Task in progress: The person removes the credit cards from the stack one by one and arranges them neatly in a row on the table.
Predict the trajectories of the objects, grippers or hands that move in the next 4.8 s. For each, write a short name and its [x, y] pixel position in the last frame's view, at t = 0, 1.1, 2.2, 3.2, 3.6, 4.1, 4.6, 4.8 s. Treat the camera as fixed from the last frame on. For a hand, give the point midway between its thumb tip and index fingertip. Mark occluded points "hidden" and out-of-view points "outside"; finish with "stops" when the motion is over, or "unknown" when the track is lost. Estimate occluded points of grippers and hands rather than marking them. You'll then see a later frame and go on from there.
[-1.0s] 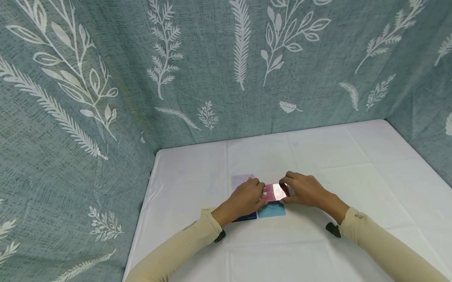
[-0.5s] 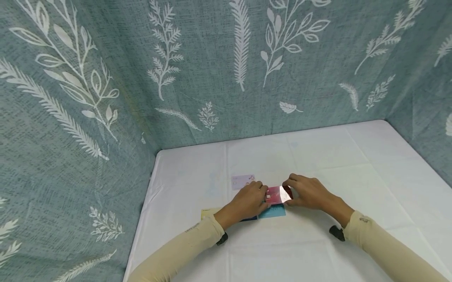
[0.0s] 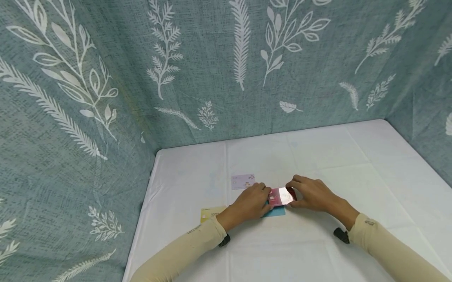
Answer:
red VIP card: [282, 196] [290, 198] [299, 201] [301, 203] stops
left hand: [261, 197] [268, 199] [275, 201] [277, 205] stops
right hand: [277, 195] [284, 198] [293, 200] stops

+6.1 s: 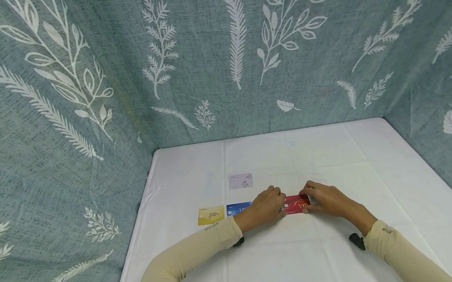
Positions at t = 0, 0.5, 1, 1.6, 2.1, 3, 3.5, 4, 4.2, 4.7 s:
red VIP card: [297, 204] [296, 204] [295, 204] [296, 204] [295, 205] [287, 206] stops
left hand: [273, 203] [273, 204] [274, 204] [274, 204] [273, 204] [247, 191] [234, 185] [228, 182] [226, 181] [225, 181]
right hand: [289, 202] [289, 202] [289, 202] [289, 203] [287, 203] [259, 186] [246, 181] [239, 177] stops

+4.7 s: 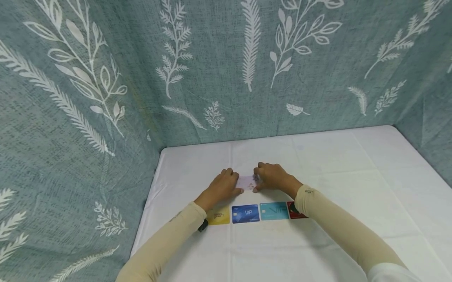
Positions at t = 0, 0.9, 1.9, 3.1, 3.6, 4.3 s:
lavender floral card: [246, 183] [246, 182] [246, 182] [248, 181] [253, 182] [261, 182]
left hand: [231, 182] [232, 182] [231, 182] [234, 182] [237, 182] [244, 183]
right hand: [244, 182] [244, 181] [244, 181] [245, 180] [248, 180] [255, 181]

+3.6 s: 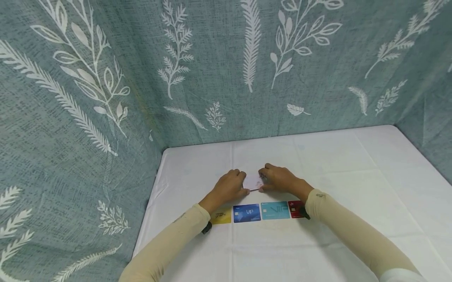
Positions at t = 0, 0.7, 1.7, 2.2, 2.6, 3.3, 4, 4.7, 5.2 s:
lavender floral card: [254, 182] [261, 182] [271, 185] [276, 187] [279, 187] [286, 188] [296, 191] [302, 193] [304, 195]
left hand: [238, 182] [245, 184] [254, 185] [258, 187] [261, 187] [268, 189] [276, 192] [281, 194] [283, 195]
right hand: [249, 180] [256, 181] [266, 184] [270, 186] [274, 186] [280, 188] [289, 191] [295, 193] [297, 194]

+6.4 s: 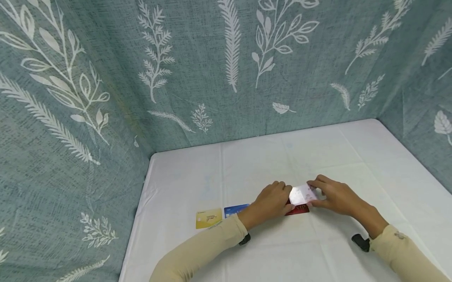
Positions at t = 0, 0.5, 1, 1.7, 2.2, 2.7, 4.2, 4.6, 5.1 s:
lavender floral card: [303, 194] [309, 194] [316, 195] [323, 197] stops
left hand: [280, 196] [285, 197] [292, 199] [297, 198] stops
right hand: [297, 193] [302, 193] [309, 194] [316, 195] stops

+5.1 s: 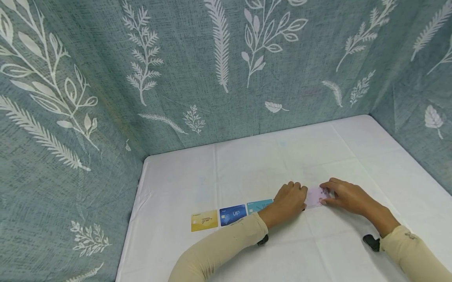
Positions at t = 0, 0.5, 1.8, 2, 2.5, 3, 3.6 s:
left hand: [293, 197] [293, 196] [294, 198] [294, 199] [293, 200] [278, 191] [248, 191]
right hand: [309, 194] [309, 194] [310, 196] [310, 196] [309, 196] [306, 191] [297, 186]

